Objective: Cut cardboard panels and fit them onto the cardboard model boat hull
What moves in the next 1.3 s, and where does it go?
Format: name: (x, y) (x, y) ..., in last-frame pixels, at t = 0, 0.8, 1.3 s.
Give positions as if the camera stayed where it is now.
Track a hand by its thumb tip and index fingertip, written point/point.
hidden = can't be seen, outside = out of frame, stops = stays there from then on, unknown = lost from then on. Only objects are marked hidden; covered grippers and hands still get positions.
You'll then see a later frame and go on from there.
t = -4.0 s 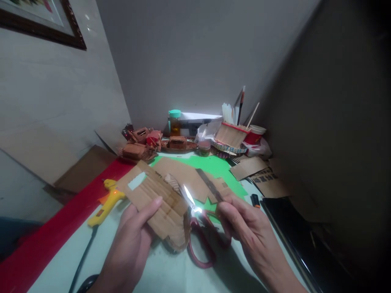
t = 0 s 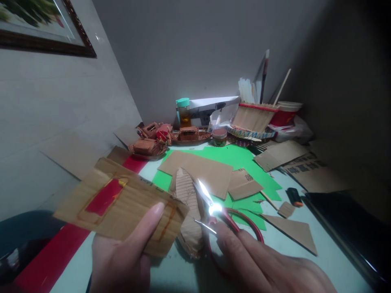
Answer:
cardboard panel with window cutout: (122, 208) (160, 222) (194, 234)
left hand: (147, 232)/(156, 212) (167, 242)/(159, 220) unknown

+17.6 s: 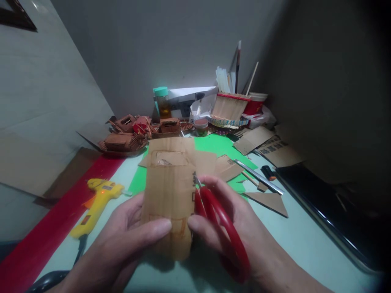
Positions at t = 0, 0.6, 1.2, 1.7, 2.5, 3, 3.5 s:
cardboard panel with window cutout: (169, 195) (184, 182) (169, 194) (167, 197) (165, 196) (151, 203) (149, 204)
red-handled scissors: (212, 213) (231, 197) (214, 208) (208, 209) (206, 206) (200, 210) (204, 205)
left hand: (171, 221)/(175, 183) (165, 206)/(163, 199) (176, 220)/(181, 189) (183, 222)/(183, 192) (179, 217)/(178, 192) (176, 213)/(176, 179) (173, 212)/(170, 183)
right hand: (171, 235)/(194, 185) (194, 213)/(207, 181) (177, 229)/(198, 188) (175, 242)/(194, 190) (170, 244)/(193, 189) (165, 264)/(192, 190) (169, 249)/(192, 190)

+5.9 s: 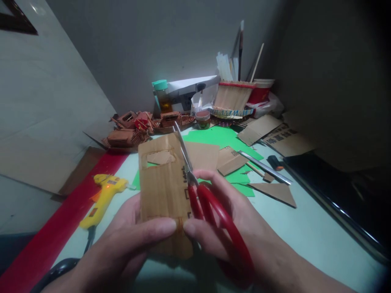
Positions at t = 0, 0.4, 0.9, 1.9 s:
cardboard panel with window cutout: (165, 193) (170, 183) (181, 185) (183, 182)
red-handled scissors: (203, 199) (209, 188) (221, 191) (220, 182)
left hand: (178, 212)/(177, 171) (177, 204)/(179, 176) (173, 199)/(168, 188) (173, 200)/(171, 194)
right hand: (165, 249)/(186, 181) (177, 219)/(198, 176) (188, 200)/(198, 173) (191, 193)/(202, 169)

